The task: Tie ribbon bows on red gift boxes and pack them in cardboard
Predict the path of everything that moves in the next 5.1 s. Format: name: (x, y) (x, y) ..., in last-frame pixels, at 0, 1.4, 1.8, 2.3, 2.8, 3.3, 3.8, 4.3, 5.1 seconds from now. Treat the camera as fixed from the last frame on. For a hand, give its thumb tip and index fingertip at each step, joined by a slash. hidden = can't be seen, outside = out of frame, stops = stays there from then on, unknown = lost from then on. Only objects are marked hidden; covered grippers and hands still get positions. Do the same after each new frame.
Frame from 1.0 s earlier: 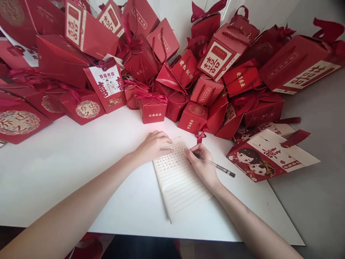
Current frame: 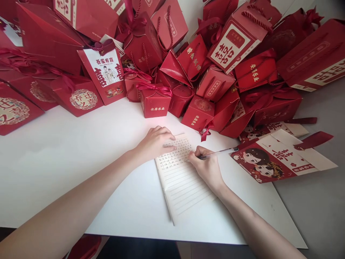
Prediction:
small red gift box with ribbon bow: (156, 101) hidden (143, 102) (124, 195) (120, 200) (126, 185) (108, 226) (126, 193) (131, 209)
black pen: (217, 153) (211, 162) (212, 164) (213, 183) stops
right hand: (191, 153)/(199, 162) (215, 142)/(207, 141) (215, 144)/(206, 143) (151, 190)/(153, 200) (137, 206)/(144, 217) (197, 174)/(191, 181) unknown

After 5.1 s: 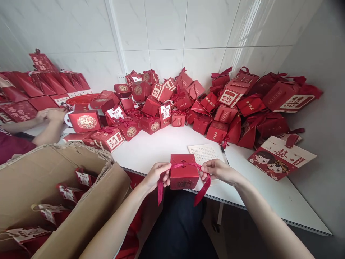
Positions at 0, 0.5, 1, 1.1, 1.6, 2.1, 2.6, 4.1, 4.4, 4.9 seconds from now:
left hand: (173, 163)/(167, 174) (174, 164)/(169, 173) (171, 162)/(173, 163) (173, 164)/(175, 165) (177, 158)/(178, 161) (184, 150)/(185, 149) (182, 163)/(184, 162) (174, 158)/(174, 169) (172, 162)/(171, 169) (173, 162)/(170, 170)
right hand: (200, 167)/(203, 176) (191, 157)/(189, 162) (185, 159)/(178, 158) (184, 159)/(176, 158) (183, 158)/(181, 152) (182, 160)/(182, 160) (184, 157)/(188, 157) (193, 162)/(192, 165) (197, 163)/(198, 167) (189, 168)/(196, 171)

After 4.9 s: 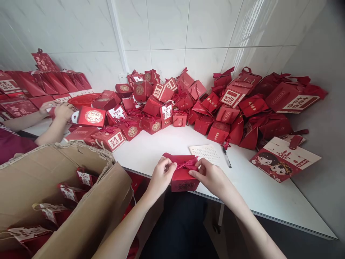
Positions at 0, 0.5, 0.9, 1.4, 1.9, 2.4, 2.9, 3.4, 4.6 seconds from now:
left hand: (175, 162)/(171, 171) (175, 163)/(170, 172) (175, 163)/(169, 172) (172, 163)/(170, 171) (186, 164)/(186, 166) (186, 167)/(186, 168) (185, 167)/(185, 169) (185, 168)/(185, 170) (185, 166)/(183, 164)
right hand: (191, 169)/(198, 171) (190, 163)/(201, 175) (194, 163)/(200, 171) (199, 165)/(205, 173) (197, 153)/(198, 157) (183, 154)/(185, 155) (177, 158)/(174, 161) (174, 150)/(176, 153) (199, 142)/(203, 149)

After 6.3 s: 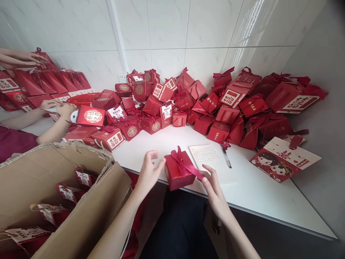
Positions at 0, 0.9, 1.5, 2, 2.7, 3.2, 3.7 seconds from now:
small red gift box with ribbon bow: (180, 170) (172, 174) (176, 175) stops
left hand: (163, 160)/(158, 155) (174, 165)/(179, 164) (177, 164)/(183, 161) (176, 165)/(183, 162) (170, 158)/(172, 151) (165, 157)/(163, 167) (164, 157)/(165, 167)
right hand: (203, 178)/(201, 168) (188, 168)/(192, 175) (188, 181)/(193, 193) (190, 180)/(193, 187) (202, 174)/(201, 181) (186, 157)/(192, 167) (188, 174)/(188, 150)

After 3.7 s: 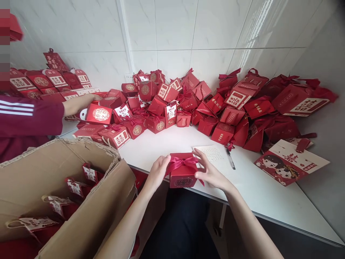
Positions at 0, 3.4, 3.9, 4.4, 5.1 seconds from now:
small red gift box with ribbon bow: (183, 170) hidden (79, 212) hidden hidden
black pen: (231, 160) hidden hidden (229, 152) (240, 160)

